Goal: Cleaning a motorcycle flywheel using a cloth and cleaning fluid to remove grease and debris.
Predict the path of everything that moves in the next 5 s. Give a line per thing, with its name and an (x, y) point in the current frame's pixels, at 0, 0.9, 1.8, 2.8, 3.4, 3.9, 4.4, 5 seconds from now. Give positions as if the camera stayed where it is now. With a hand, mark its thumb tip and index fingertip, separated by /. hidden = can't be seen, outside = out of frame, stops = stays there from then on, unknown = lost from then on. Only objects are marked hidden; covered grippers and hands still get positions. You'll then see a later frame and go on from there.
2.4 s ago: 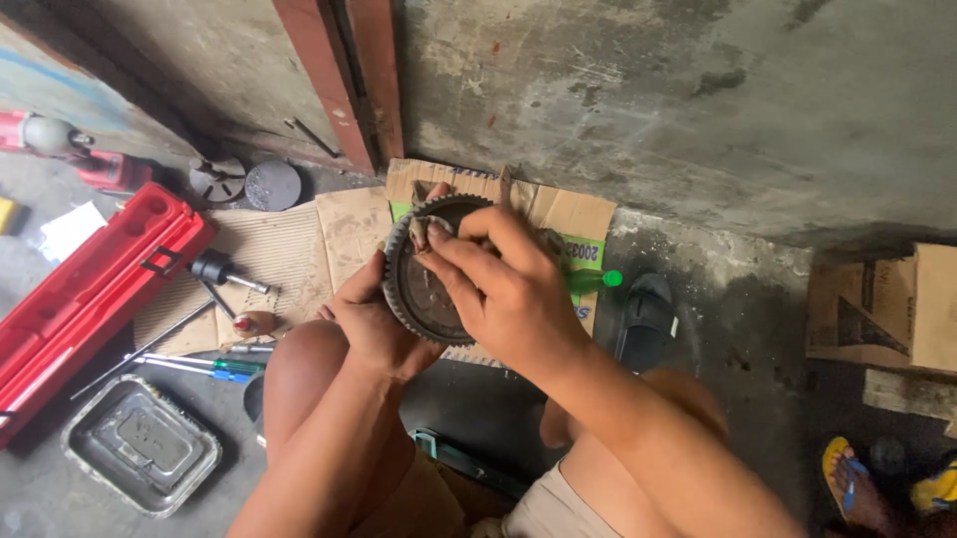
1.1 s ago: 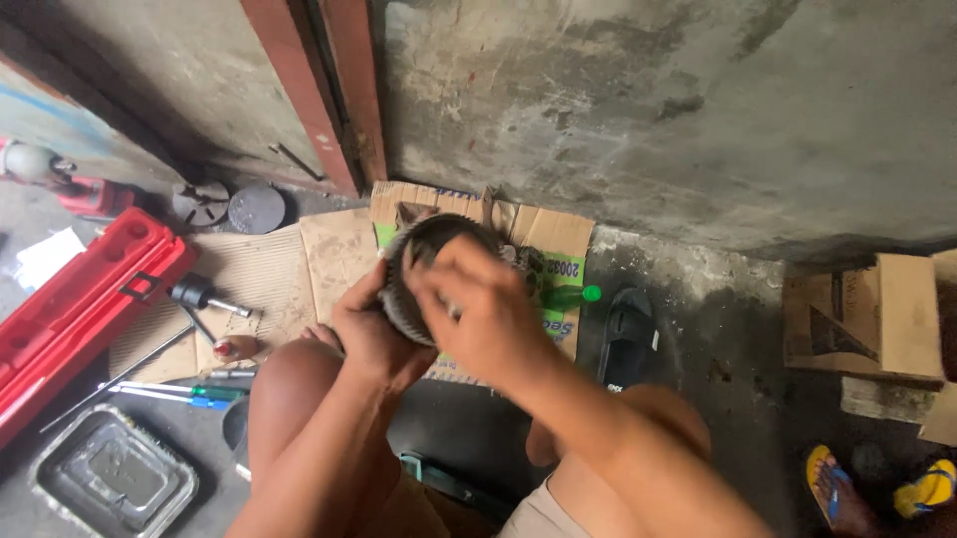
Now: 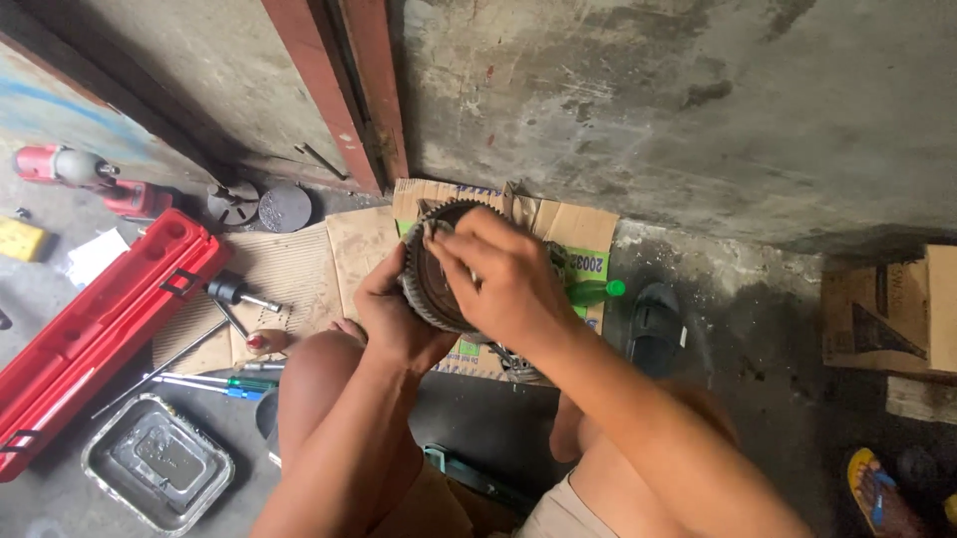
toothed metal flywheel gear: (459, 266) (461, 268) (443, 254) (443, 250) (448, 240) (447, 252) (448, 253) (459, 253)
small dirty cloth: (434, 227) (434, 236) (422, 263) (417, 256) (422, 253) (422, 243) (427, 225) (437, 223)
left hand: (388, 250)/(430, 235) (387, 251)/(429, 238) (357, 253)/(410, 224) (364, 246)/(403, 251) (366, 240)/(411, 213) (373, 247)/(412, 220) (382, 246)/(419, 207) (384, 239)/(432, 211)
right hand: (432, 249)/(434, 256) (438, 246)/(440, 252) (422, 287)/(423, 283) (426, 274)/(421, 259) (426, 275)/(424, 266) (429, 269)/(423, 258) (427, 245)/(424, 234) (441, 237)/(438, 236)

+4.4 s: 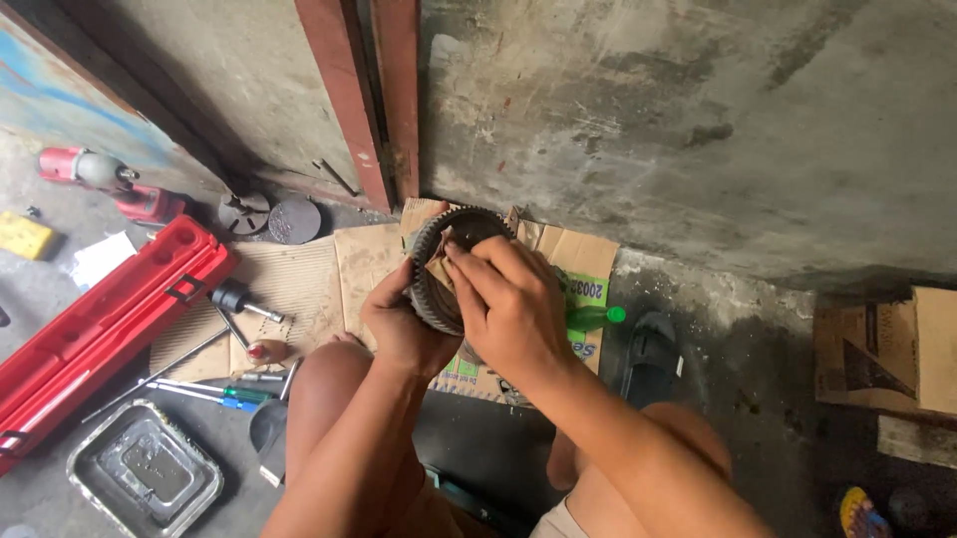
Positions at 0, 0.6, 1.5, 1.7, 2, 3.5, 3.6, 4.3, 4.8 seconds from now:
toothed metal flywheel gear: (462, 271) (472, 272) (468, 278) (464, 275) (470, 278) (470, 285) stops
small dirty cloth: (446, 244) (455, 243) (459, 245) (434, 272) (429, 282) (441, 283) (444, 284) (452, 278) (442, 282)
left hand: (400, 261)/(436, 226) (400, 254)/(448, 230) (408, 272)/(451, 213) (394, 260)/(447, 224) (394, 268)/(429, 262) (400, 248)/(446, 244) (404, 246)/(448, 242) (406, 260)/(456, 241) (406, 259)/(459, 237)
right hand: (445, 263)/(442, 252) (459, 256)/(455, 255) (462, 261)/(464, 269) (445, 279)/(448, 288) (435, 294)/(439, 301) (464, 305)/(448, 291) (460, 297)/(450, 283) (452, 283)/(464, 294) (453, 286)/(457, 292)

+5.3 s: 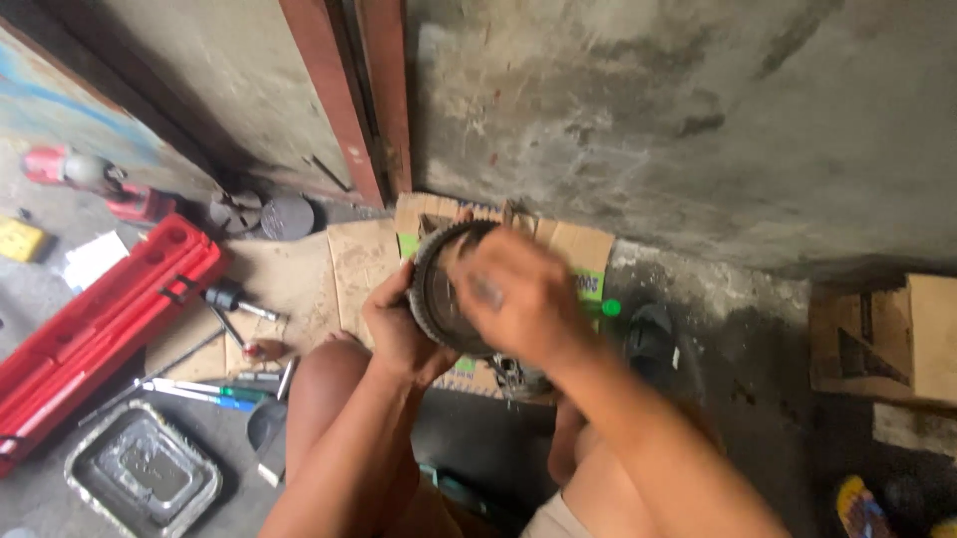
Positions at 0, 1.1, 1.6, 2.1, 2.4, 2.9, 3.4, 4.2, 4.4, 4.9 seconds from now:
toothed metal flywheel gear: (467, 287) (461, 277) (468, 278) (464, 278) (459, 272) (454, 272) (462, 280) (434, 267) (428, 264) (419, 285)
small dirty cloth: (452, 254) (438, 271) (456, 240) (466, 233) (422, 295) (429, 271) (455, 242) (421, 226) (359, 301) (384, 254)
left hand: (400, 256)/(451, 234) (391, 267)/(432, 250) (404, 260)/(446, 242) (400, 260)/(447, 220) (381, 262)/(430, 235) (386, 273)/(431, 204) (396, 283)/(442, 214) (363, 281)/(408, 188) (339, 268)/(390, 232) (348, 264)/(401, 238)
right hand: (454, 272)/(458, 277) (444, 284)/(453, 286) (463, 259)/(462, 254) (466, 249)/(472, 254) (433, 298)/(439, 299) (438, 278)/(445, 280) (459, 258)/(463, 263) (425, 254)/(428, 251) (364, 319)/(373, 314) (385, 266)/(389, 271)

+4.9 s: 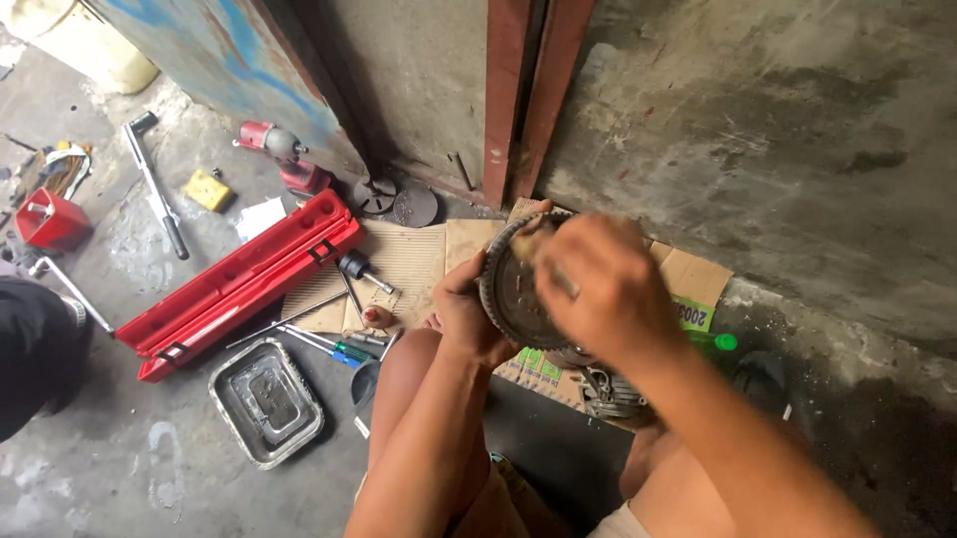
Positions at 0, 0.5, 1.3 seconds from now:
small dirty cloth: (529, 244) (535, 238) (565, 230)
left hand: (479, 249)/(529, 234) (483, 256)/(520, 248) (490, 240)/(554, 208)
right hand: (527, 255)/(530, 260) (524, 257)/(533, 259) (575, 236)/(580, 230)

